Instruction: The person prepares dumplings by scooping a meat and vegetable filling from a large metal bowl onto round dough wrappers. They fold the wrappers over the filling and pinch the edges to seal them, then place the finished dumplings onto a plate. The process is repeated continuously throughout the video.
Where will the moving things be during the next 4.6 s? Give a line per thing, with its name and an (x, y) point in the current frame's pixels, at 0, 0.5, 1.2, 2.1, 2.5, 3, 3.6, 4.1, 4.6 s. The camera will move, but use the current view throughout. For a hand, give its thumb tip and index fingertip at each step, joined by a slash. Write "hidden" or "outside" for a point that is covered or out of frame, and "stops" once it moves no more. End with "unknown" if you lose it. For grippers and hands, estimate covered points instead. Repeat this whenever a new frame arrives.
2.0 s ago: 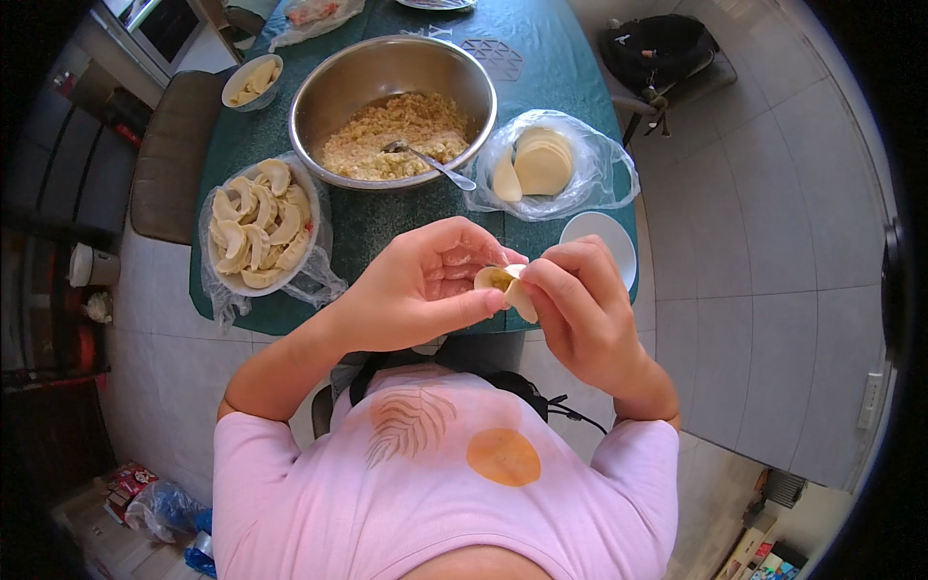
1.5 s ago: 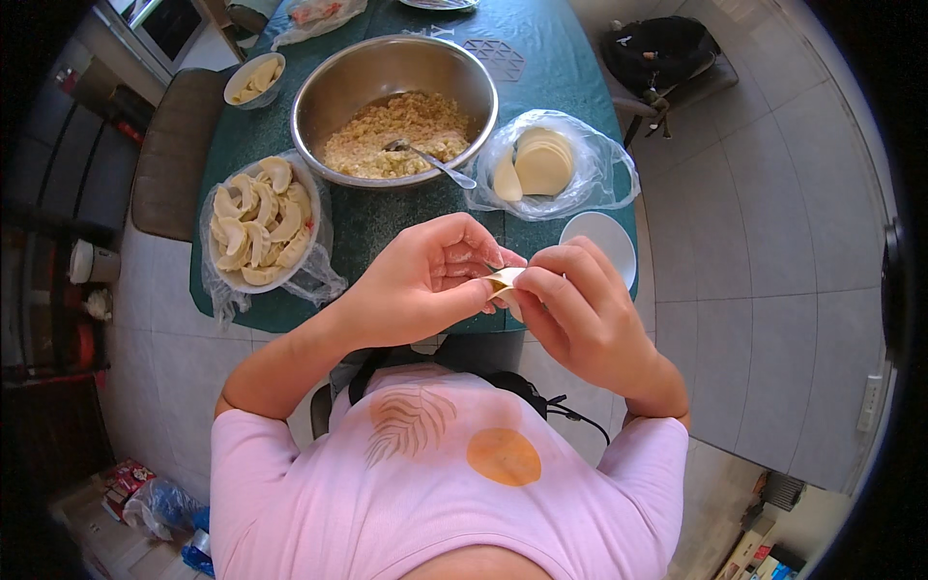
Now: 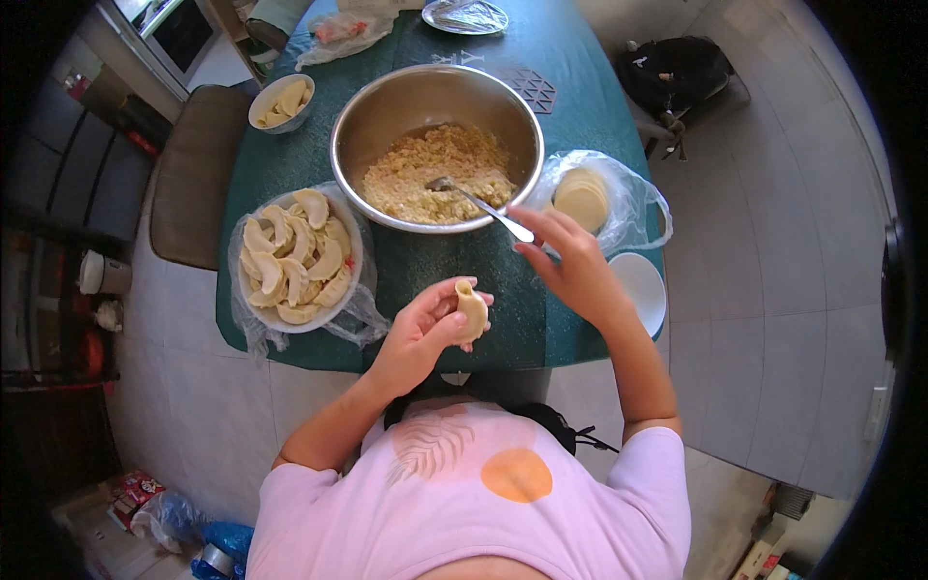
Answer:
dumpling: (470, 312) (431, 302) (425, 290) (427, 287) (423, 268) (421, 226) (383, 236) (382, 238) (387, 243)
metal spoon: (480, 204) (462, 160) (463, 169) (461, 186) (494, 168) (494, 153) (469, 181) (453, 194) (468, 184)
left hand: (460, 311)/(473, 280) (422, 288)/(441, 280) (413, 273)/(439, 267) (429, 293)/(435, 262) (426, 276)/(429, 242) (423, 230)/(419, 199) (382, 239)/(382, 212) (383, 242)/(383, 216) (389, 244)/(389, 219)
right hand: (525, 247)/(519, 213) (531, 169)/(527, 165) (545, 176)/(537, 172) (544, 186)/(534, 187) (590, 154)/(571, 160) (598, 165)/(577, 165) (544, 201)/(536, 193) (546, 207)/(533, 204) (562, 167)/(542, 173)

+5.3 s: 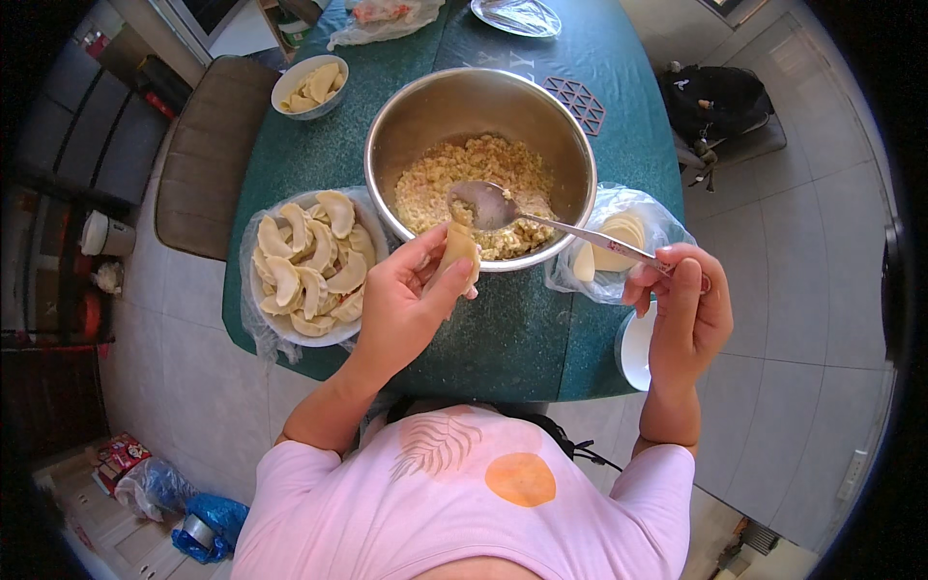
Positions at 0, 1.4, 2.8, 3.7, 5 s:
dumpling: (460, 252) (465, 238) (519, 241) (492, 222) (484, 232)
metal spoon: (558, 226) (517, 232) hidden (531, 261) (531, 261)
left hand: (462, 259)/(457, 223) (472, 252)/(463, 208) (525, 252)/(525, 204) (497, 232)/(495, 194) (489, 245)/(487, 199)
right hand: (688, 269)/(661, 250) (545, 289)/(542, 263) (549, 240)/(534, 218) (534, 191)/(528, 163) (525, 239)/(493, 215)

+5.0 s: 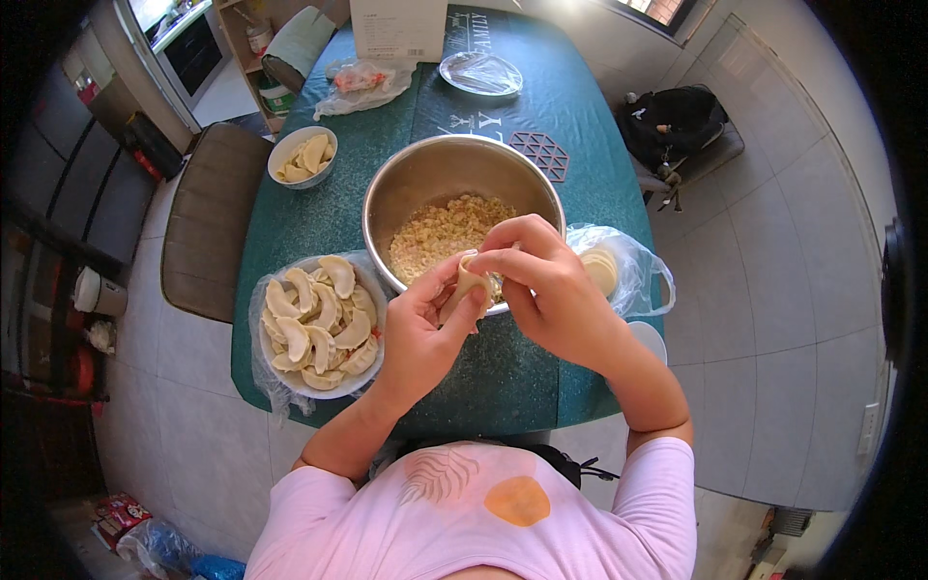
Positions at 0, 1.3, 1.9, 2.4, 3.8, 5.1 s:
dumpling: (473, 281) (472, 282) (479, 298) (483, 303) (484, 319) (464, 318)
left hand: (478, 291)/(472, 253) (480, 293)/(472, 252) (481, 318)/(478, 269) (484, 323)/(482, 274) (486, 338)/(471, 297) (442, 309)/(462, 282)
right hand: (508, 283)/(480, 265) (503, 290)/(483, 266) (501, 310)/(507, 283) (504, 314)/(516, 267) (502, 315)/(506, 270) (495, 228)/(489, 205)

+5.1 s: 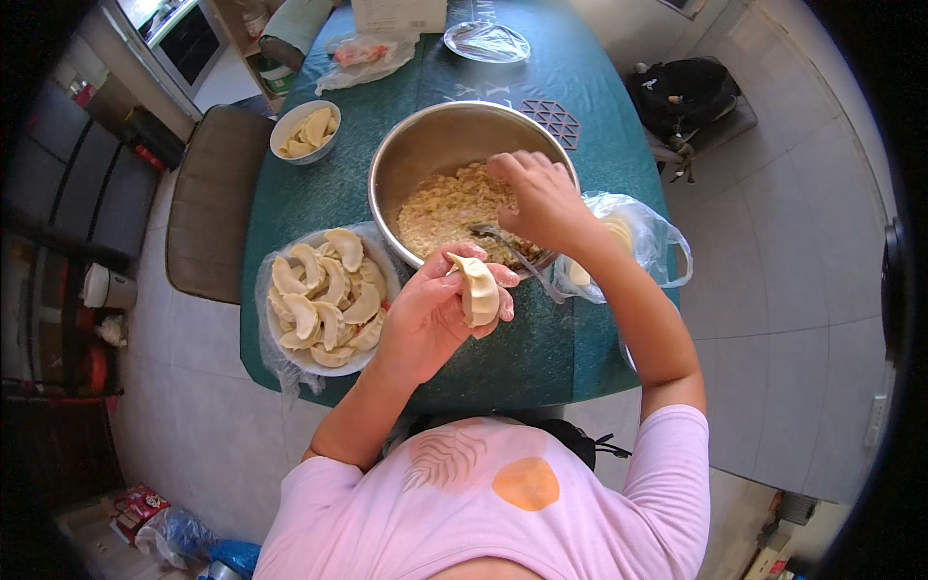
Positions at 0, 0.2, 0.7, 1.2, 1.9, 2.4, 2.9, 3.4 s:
dumpling: (477, 287) (470, 277) (461, 270) (467, 285) (452, 399) (467, 355) (470, 252) (494, 182)
left hand: (453, 278)/(474, 249) (449, 276)/(464, 240) (469, 286)/(453, 249) (478, 299)/(471, 258) (456, 405)/(447, 361) (463, 363)/(465, 326) (467, 270)/(455, 221) (474, 195)/(461, 159)
right hand: (507, 195)/(500, 172) (509, 198)/(494, 175) (498, 286)/(500, 265) (500, 305)/(506, 281) (482, 421)/(493, 403) (502, 348)/(507, 329) (505, 189)/(504, 186) (567, 188)/(556, 142)

